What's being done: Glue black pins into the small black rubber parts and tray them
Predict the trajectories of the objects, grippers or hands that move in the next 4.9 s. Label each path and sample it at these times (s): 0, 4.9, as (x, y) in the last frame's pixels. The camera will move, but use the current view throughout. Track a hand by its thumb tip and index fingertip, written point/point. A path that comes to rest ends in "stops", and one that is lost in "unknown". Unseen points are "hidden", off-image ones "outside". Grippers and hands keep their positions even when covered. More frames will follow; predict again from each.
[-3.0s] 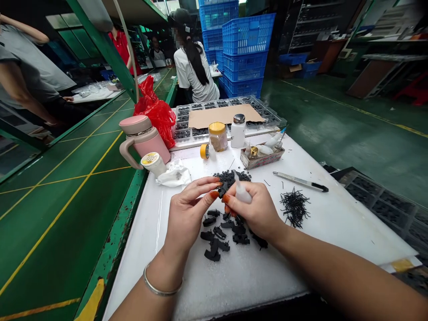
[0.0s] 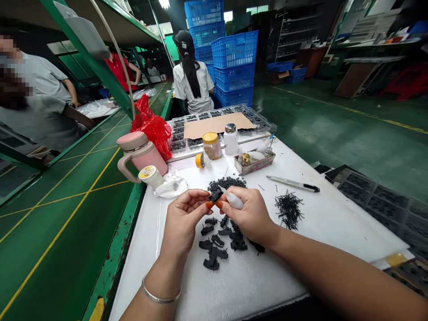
small white glue bottle: (233, 200) outside
right hand: (219, 204)/(222, 209) (421, 232)/(423, 235)

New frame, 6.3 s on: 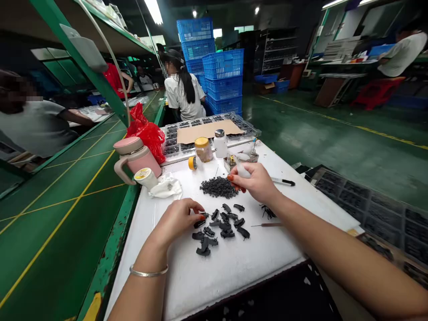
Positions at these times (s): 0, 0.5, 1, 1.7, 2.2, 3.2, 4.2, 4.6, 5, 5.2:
small white glue bottle: (243, 172) (264, 161) (233, 191) (237, 185) (236, 191) (235, 193) (235, 187) stops
small black rubber part: (203, 216) (206, 209) (211, 201) (206, 197) (207, 195) (206, 197) stops
left hand: (204, 214)/(204, 212) (206, 208)/(207, 210) (213, 199)/(215, 200) (207, 193)/(210, 195) (207, 193)/(210, 195) (207, 194)/(209, 196) (208, 194)/(210, 200) stops
right hand: (227, 178)/(232, 180) (252, 159)/(253, 163) (222, 199)/(221, 197) (230, 189)/(234, 180) (232, 197)/(231, 190) (232, 199)/(231, 192) (230, 193)/(231, 186) (228, 196)/(229, 187) stops

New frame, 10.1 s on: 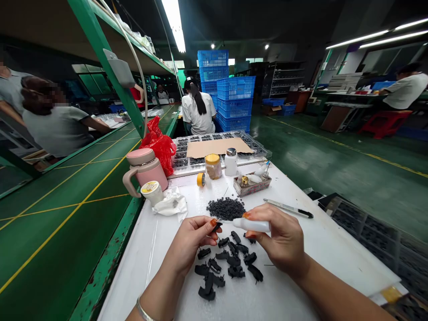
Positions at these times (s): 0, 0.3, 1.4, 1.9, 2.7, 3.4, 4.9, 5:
small white glue bottle: (253, 225) (251, 226) (253, 223) (249, 216) (248, 221) (253, 217) (258, 214) (258, 213)
small black rubber part: (216, 226) (216, 227) (216, 227) (222, 233) (230, 227) (238, 219) (242, 218) (242, 217)
left hand: (219, 220)/(221, 229) (219, 220)/(221, 229) (218, 219)/(221, 229) (224, 225)/(227, 233) (233, 230)/(230, 224) (222, 222)/(223, 219) (223, 226)/(224, 221) (219, 222)/(220, 218)
right hand: (246, 231)/(248, 224) (247, 232)/(247, 223) (248, 230)/(248, 223) (236, 228)/(238, 215) (232, 222)/(237, 225) (237, 217)/(236, 217) (240, 222)/(242, 218) (241, 221)/(242, 219)

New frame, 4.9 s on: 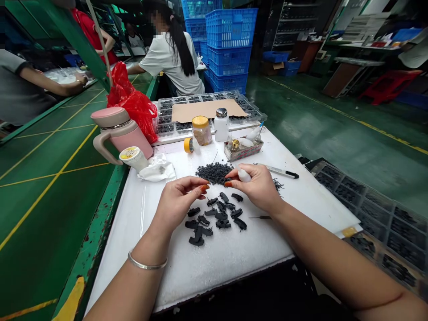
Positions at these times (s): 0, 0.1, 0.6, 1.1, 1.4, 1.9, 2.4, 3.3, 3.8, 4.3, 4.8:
small white glue bottle: (244, 176) (244, 175) (245, 175) (239, 178) (238, 180) (239, 188) (238, 191) (235, 192) (234, 192) (235, 183) (234, 182)
small black rubber part: (227, 180) (227, 179) (230, 177) (228, 181) (227, 182) (225, 187) (223, 191) (220, 192) stops
tiny black insert piece: hidden hidden hidden hidden (209, 184) (212, 192) (205, 190) (212, 192) (213, 193) hidden hidden
left hand: (208, 187)/(209, 184) (204, 184)/(205, 181) (205, 185)/(208, 182) (207, 187)/(210, 187) (209, 186)/(209, 186) (215, 191)/(212, 190) (210, 191)/(206, 186) (214, 194)/(209, 188) (214, 194)/(209, 188) (215, 196)/(212, 193) (216, 197)/(213, 194)
right hand: (225, 183)/(227, 180) (226, 183)/(228, 180) (228, 181)/(228, 178) (227, 184)/(227, 186) (225, 186)/(225, 186) (224, 191)/(221, 188) (223, 195)/(221, 192) (224, 197)/(219, 192) (223, 196)/(221, 194) (221, 197)/(222, 196) (219, 196)/(221, 193)

